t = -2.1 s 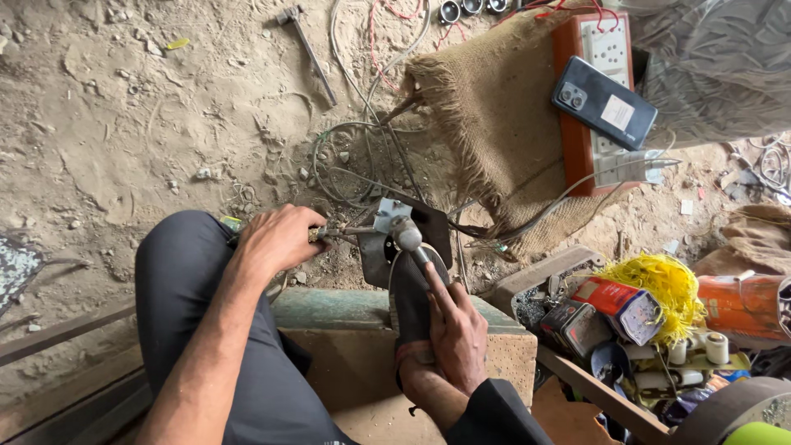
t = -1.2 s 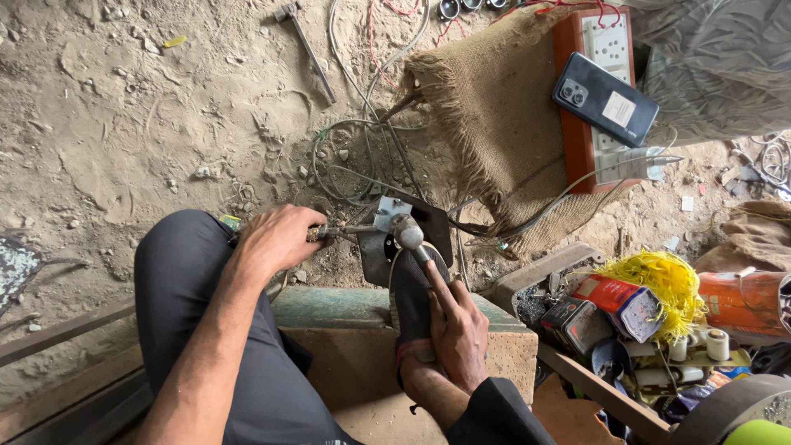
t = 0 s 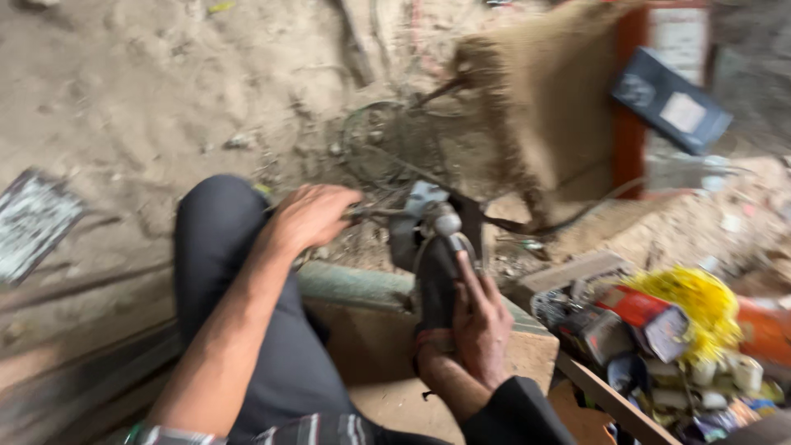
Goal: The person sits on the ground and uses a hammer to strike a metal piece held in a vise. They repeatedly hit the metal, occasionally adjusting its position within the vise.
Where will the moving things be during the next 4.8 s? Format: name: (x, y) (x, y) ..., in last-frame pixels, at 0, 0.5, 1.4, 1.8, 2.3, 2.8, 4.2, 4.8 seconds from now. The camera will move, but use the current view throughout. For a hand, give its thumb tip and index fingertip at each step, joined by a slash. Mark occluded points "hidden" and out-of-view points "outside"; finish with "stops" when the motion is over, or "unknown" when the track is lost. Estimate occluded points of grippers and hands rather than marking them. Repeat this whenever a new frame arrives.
ball-peen hammer: (452, 237) (455, 243) (441, 239) (439, 240) (436, 245) (442, 243) (491, 233) (456, 222)
metal pliers: (368, 213) (367, 194) (375, 194) (372, 201) (365, 199) (375, 214) (383, 202) (378, 201)
left hand: (346, 224)/(357, 198) (357, 201)/(351, 187) (374, 207)/(359, 201) (373, 212)/(364, 194) (360, 217)/(357, 207) (349, 228)/(359, 216) (347, 217)/(358, 215) (341, 210)/(355, 208)
right hand: (460, 287)/(464, 253) (461, 289)/(463, 254) (452, 285)/(456, 250) (454, 286)/(453, 251) (455, 298)/(451, 255) (461, 295)/(458, 254) (494, 273)/(502, 242) (470, 269)/(471, 236)

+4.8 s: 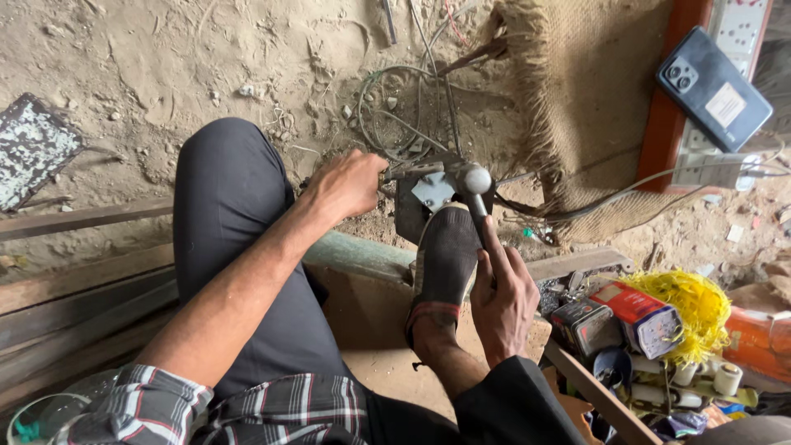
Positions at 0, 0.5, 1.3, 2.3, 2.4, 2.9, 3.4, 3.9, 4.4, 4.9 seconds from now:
ball-peen hammer: (478, 203) (457, 214) (461, 218) (447, 217) stops
left hand: (356, 179)/(370, 179) (360, 181)/(372, 180) (362, 168)/(369, 176) (362, 165)/(371, 168) (362, 163)/(370, 167) (362, 176)/(369, 175) (362, 188)/(368, 173) (362, 190)/(365, 176) (354, 184)/(367, 174) (354, 189)/(369, 172)
right hand: (486, 253)/(492, 219) (469, 258)/(470, 222) (467, 266)/(473, 233) (463, 263)/(465, 231) stops

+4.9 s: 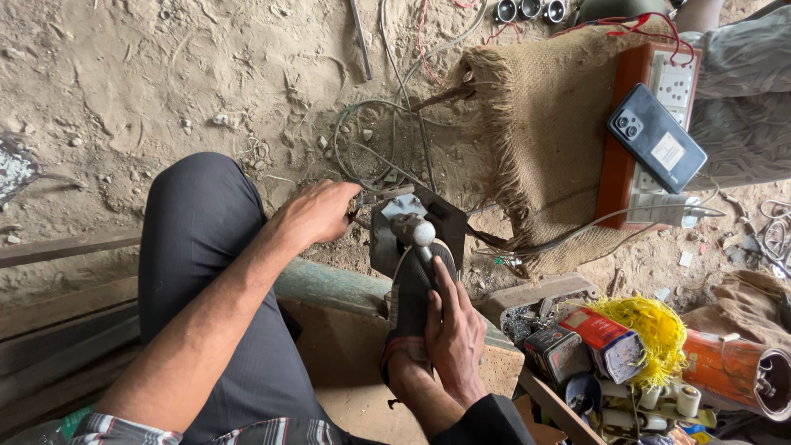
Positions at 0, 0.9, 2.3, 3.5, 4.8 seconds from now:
ball-peen hammer: (425, 250) (431, 249) (450, 227) (419, 250) (417, 251)
right hand: (435, 292)/(442, 257) (436, 289)/(445, 258) (453, 281)/(463, 248) (435, 294)/(436, 261) (431, 293)/(435, 259)

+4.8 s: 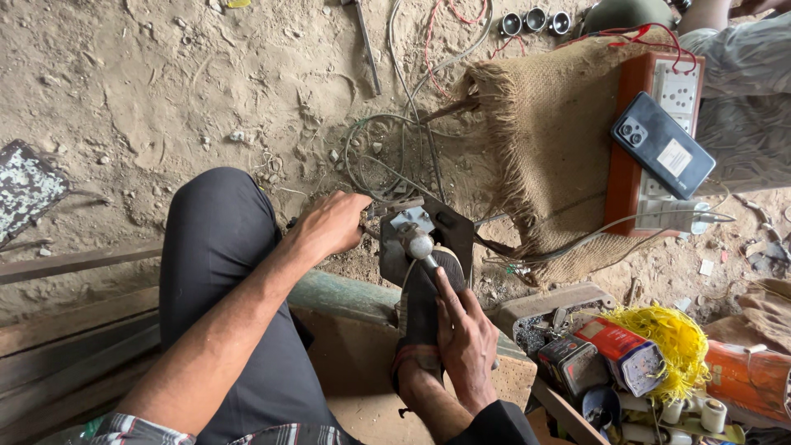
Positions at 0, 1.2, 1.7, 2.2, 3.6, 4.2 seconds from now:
ball-peen hammer: (426, 260) (431, 258) (430, 257) (434, 260) (435, 245) (421, 243)

